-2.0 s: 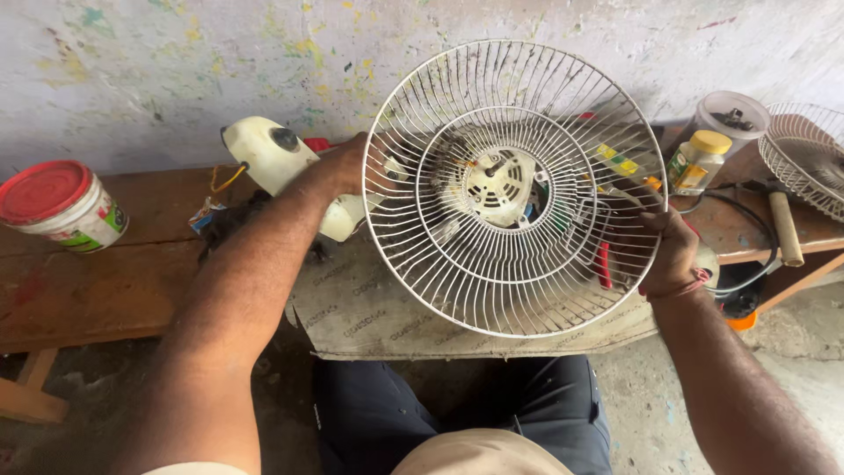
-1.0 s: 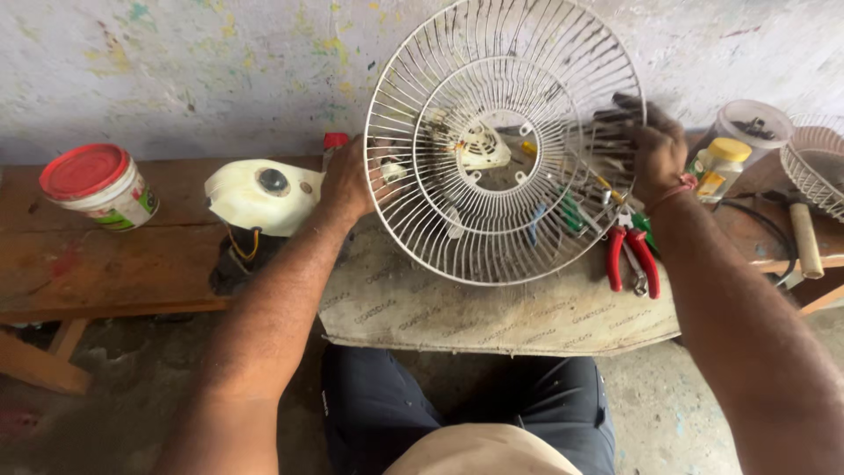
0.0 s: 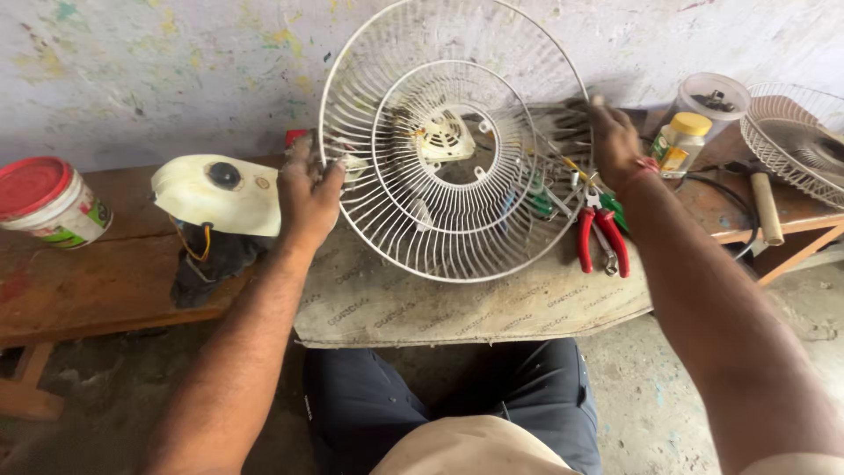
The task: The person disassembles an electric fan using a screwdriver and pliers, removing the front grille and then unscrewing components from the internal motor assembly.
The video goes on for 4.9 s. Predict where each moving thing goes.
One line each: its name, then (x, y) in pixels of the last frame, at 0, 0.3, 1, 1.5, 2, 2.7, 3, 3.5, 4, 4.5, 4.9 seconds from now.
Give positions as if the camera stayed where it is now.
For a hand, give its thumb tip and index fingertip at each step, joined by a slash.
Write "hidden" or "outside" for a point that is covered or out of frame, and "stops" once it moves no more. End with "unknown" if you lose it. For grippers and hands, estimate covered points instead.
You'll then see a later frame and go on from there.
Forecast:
white wire fan grille: (456, 142) (462, 175) (455, 175) (456, 175) (440, 173) (443, 173) (447, 175) (440, 179) (466, 157) (473, 37) (505, 65)
red-handled pliers: (599, 228) (596, 235) (615, 214) (510, 156) (398, 113) (380, 109) (395, 124) (454, 138) (718, 179) (545, 221) (539, 233)
left hand: (340, 161)/(331, 134) (336, 157)/(337, 153) (341, 209)/(342, 163) (343, 231)/(363, 182) (330, 234)/(358, 183) (341, 226)/(366, 192) (343, 227)/(367, 197) (348, 229)/(370, 190) (336, 214)/(361, 177) (315, 10)/outside (367, 43)/(400, 27)
right hand: (595, 100)/(572, 105) (599, 226)/(620, 216) (611, 233)/(628, 232) (544, 194)/(531, 158) (452, 125)/(445, 111) (425, 109)/(405, 83) (430, 119)/(434, 90) (461, 164)/(478, 168) (710, 182)/(703, 174) (544, 255)/(556, 224) (592, 204)/(658, 161)

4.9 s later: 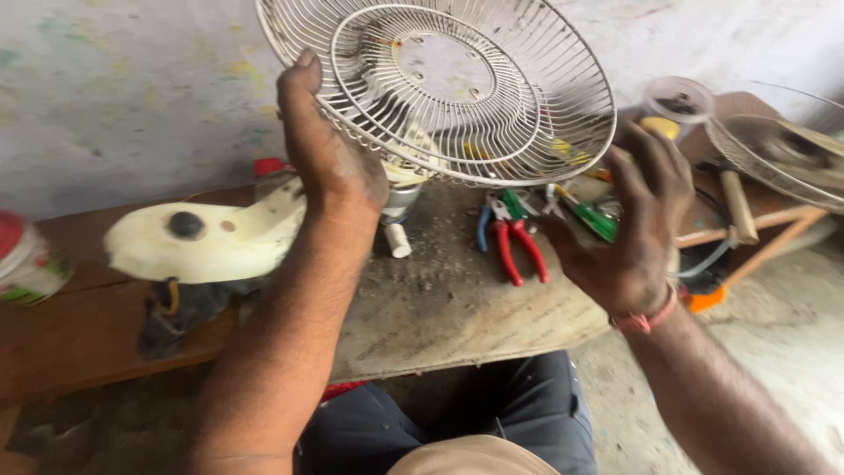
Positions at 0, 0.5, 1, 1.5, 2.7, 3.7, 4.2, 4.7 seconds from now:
white wire fan grille: (442, 79) (753, 33) (748, 92) (709, 113) stops
left hand: (296, 62)/(333, 42) (349, 128)/(349, 93) (306, 222)/(299, 198) (333, 208)/(322, 181) (350, 227)/(336, 232) (340, 159)/(319, 110) (299, 155)/(299, 145) (307, 170)/(304, 167)
right hand: (551, 208)/(609, 163) (658, 127)/(690, 128) (602, 139)/(622, 127) (624, 137)/(648, 123) (407, 277)/(403, 255) (413, 277)/(416, 261) stops

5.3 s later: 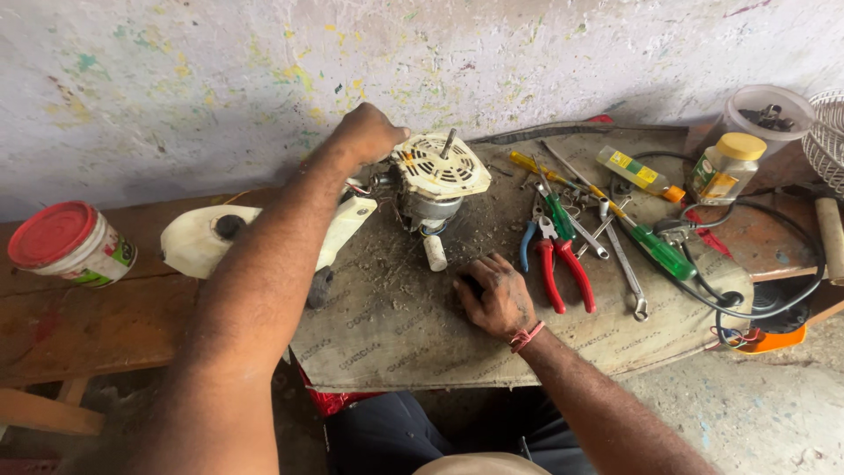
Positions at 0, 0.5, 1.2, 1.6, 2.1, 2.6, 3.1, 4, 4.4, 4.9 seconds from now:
cream slotted motor cover: (440, 164) (438, 161) (497, 74) (590, 145) (575, 194) (628, 193) (620, 185) stops
left hand: (405, 135)/(386, 137) (405, 128)/(392, 130) (453, 56)/(450, 71) (552, 162)/(550, 152) (551, 190)/(552, 174) (581, 200)/(603, 168) (448, 140)/(459, 132) (457, 138)/(442, 133) (458, 142)/(445, 135) (455, 136)/(454, 134)

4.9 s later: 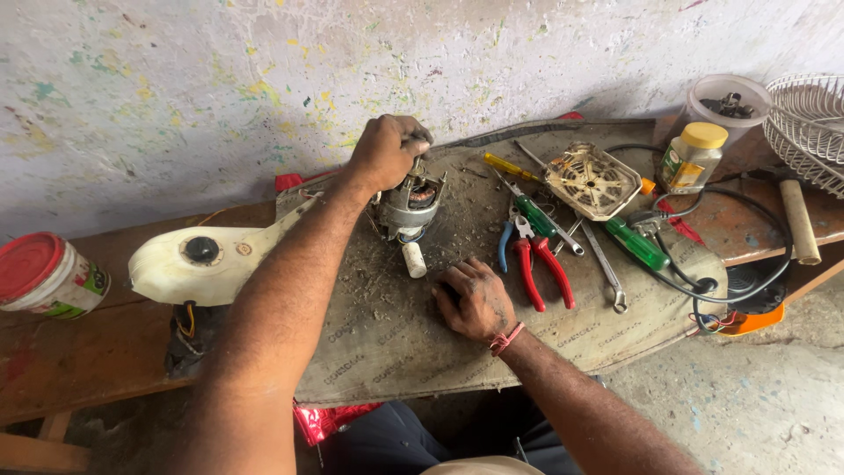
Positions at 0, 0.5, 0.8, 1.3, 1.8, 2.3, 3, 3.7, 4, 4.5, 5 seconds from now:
left hand: (428, 143)/(427, 141) (429, 147)/(422, 141) (429, 148)/(422, 141) (430, 146)/(423, 141) (431, 148)/(418, 143) (429, 146)/(420, 141) (424, 148)/(426, 141) (427, 153)/(417, 145) (404, 148)/(408, 140) (403, 174)/(407, 159) (409, 151)/(409, 150)

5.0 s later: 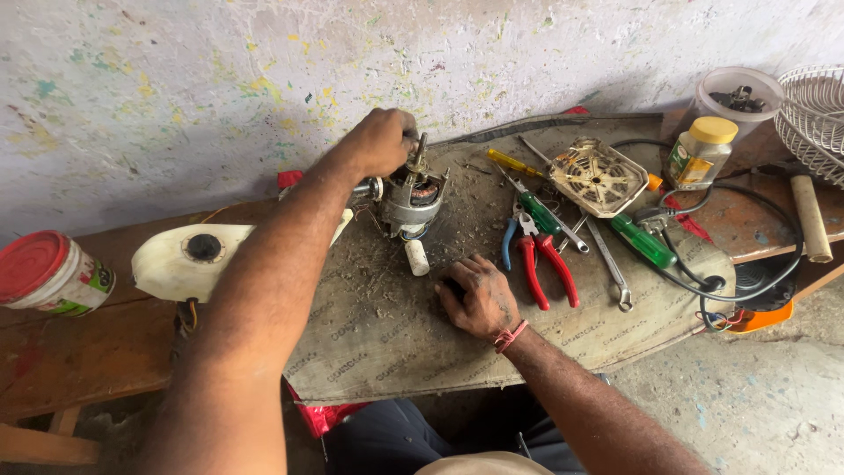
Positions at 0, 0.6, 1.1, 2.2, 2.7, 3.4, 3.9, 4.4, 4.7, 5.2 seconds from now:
left hand: (411, 146)/(411, 146) (469, 101)/(466, 99) (535, 166)/(576, 128) (430, 142)/(424, 134) (435, 146)/(419, 136) (436, 145)/(416, 140) (432, 143)/(424, 137) (433, 143)/(422, 138) (435, 142)/(424, 138) (429, 141)/(430, 139)

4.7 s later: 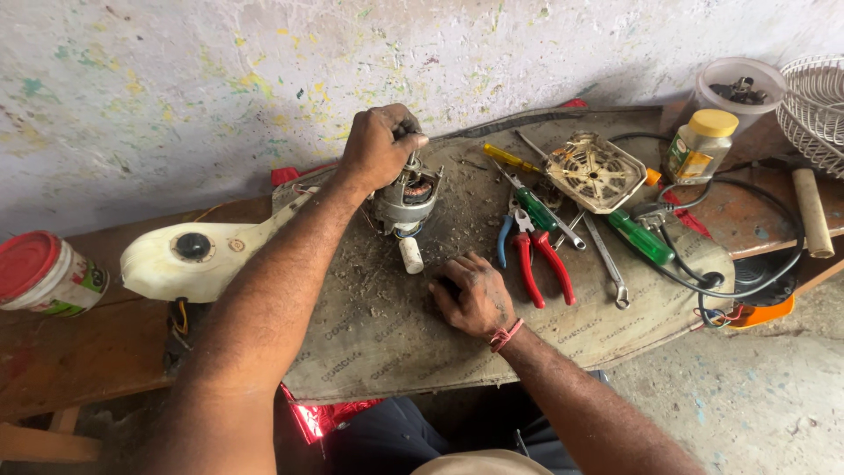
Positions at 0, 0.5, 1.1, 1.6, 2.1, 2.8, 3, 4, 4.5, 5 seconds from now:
metal fan motor: (407, 197) (407, 197) (407, 197) (407, 197) (407, 197) (403, 189) (400, 189) (398, 182) (391, 181) (381, 187)
cream plastic fan base: (214, 259) (214, 259) (214, 259) (214, 259) (214, 259) (221, 266) (223, 265) (274, 248) (281, 258) (238, 270)
left hand: (426, 140)/(415, 136) (420, 139)/(421, 137) (434, 146)/(412, 132) (436, 146)/(411, 127) (354, 249)/(342, 237) (343, 249)/(286, 188) (344, 236)/(295, 182) (343, 213)/(322, 205) (335, 224)/(312, 213) (301, 307)/(263, 276)
right hand: (435, 289)/(439, 277) (434, 288)/(441, 278) (435, 289)/(440, 279) (436, 288)/(438, 276) (452, 231)/(467, 207) (376, 217)/(453, 165) (376, 217)/(449, 167) (376, 181)/(429, 151) (391, 182)/(418, 151) (407, 230)/(383, 143)

